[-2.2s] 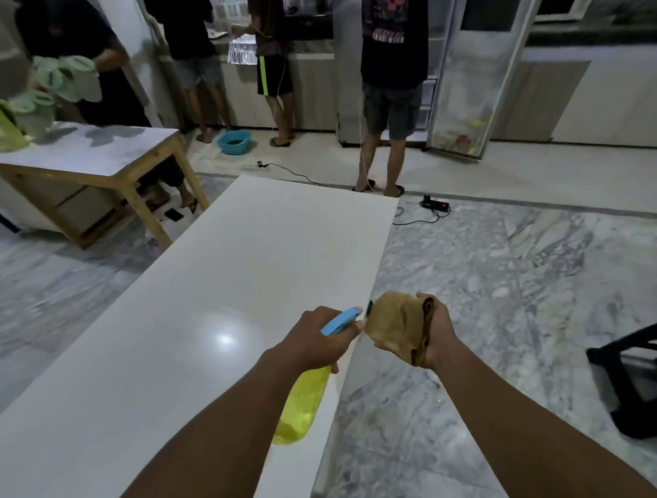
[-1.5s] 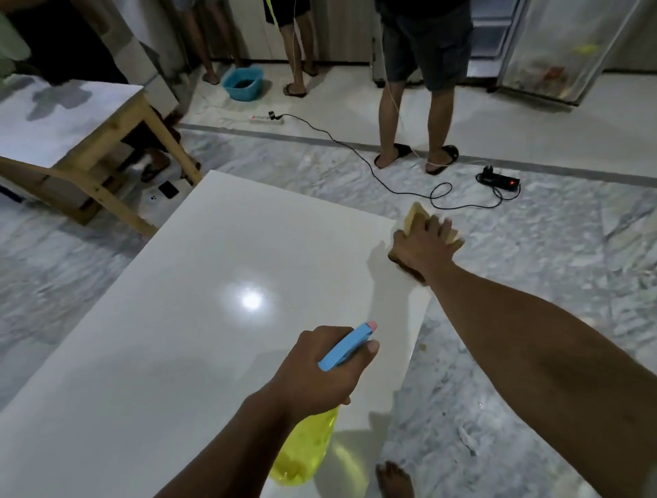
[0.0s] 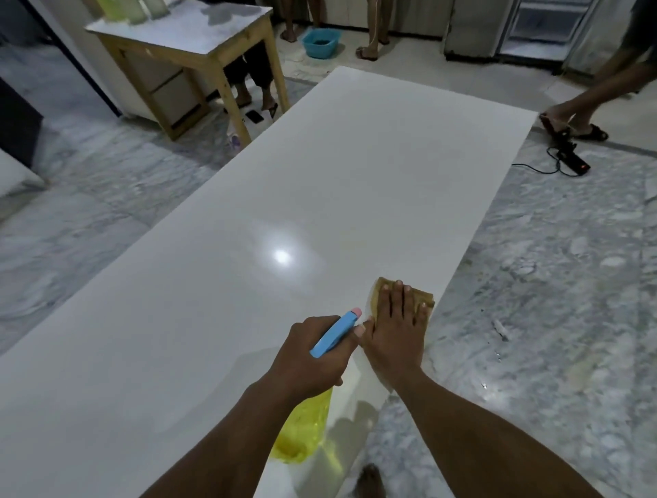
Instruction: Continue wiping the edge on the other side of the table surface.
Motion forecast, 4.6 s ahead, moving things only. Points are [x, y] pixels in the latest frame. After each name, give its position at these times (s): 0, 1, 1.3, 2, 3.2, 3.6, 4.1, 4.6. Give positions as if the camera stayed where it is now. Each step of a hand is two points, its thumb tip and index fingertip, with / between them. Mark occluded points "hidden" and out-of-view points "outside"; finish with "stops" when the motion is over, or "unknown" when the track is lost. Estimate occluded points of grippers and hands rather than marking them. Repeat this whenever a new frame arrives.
yellow spray bottle with blue trigger: [309, 400] outside outside outside [479, 152] [490, 131] [480, 147] [401, 254]
brown cleaning cloth: [400, 305] outside outside outside [543, 138] [519, 119] [507, 140] [460, 227]
left hand: [361, 328]/[358, 344] outside outside outside [529, 105]/[515, 123] [526, 99]/[511, 116] [515, 117]/[504, 131] [446, 211]/[450, 217]
right hand: [371, 323]/[390, 290] outside outside outside/[505, 491] [566, 108]/[548, 123] [522, 106]/[523, 106] [500, 140]/[509, 134] [447, 232]/[460, 220]

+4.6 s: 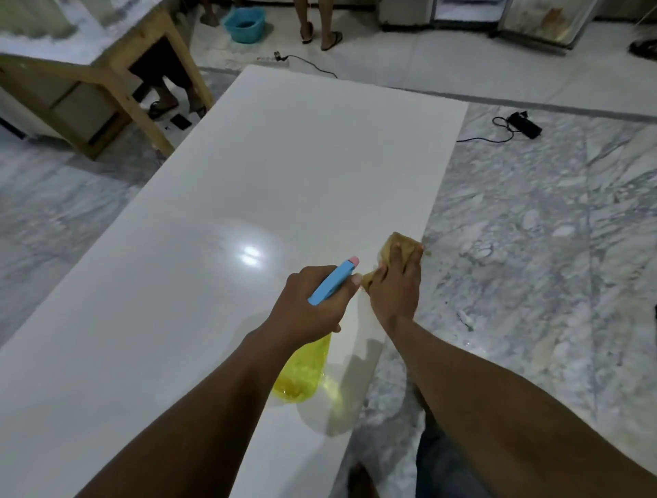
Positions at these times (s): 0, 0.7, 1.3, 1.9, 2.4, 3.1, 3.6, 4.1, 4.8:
yellow spray bottle with blue trigger: [309, 345] outside outside hidden hidden hidden outside outside outside
brown cleaning cloth: [395, 259] outside outside outside hidden hidden outside outside outside
left hand: [359, 277]/[364, 284] outside outside unknown
right hand: [382, 267]/[395, 249] outside/[303, 489] outside outside unknown

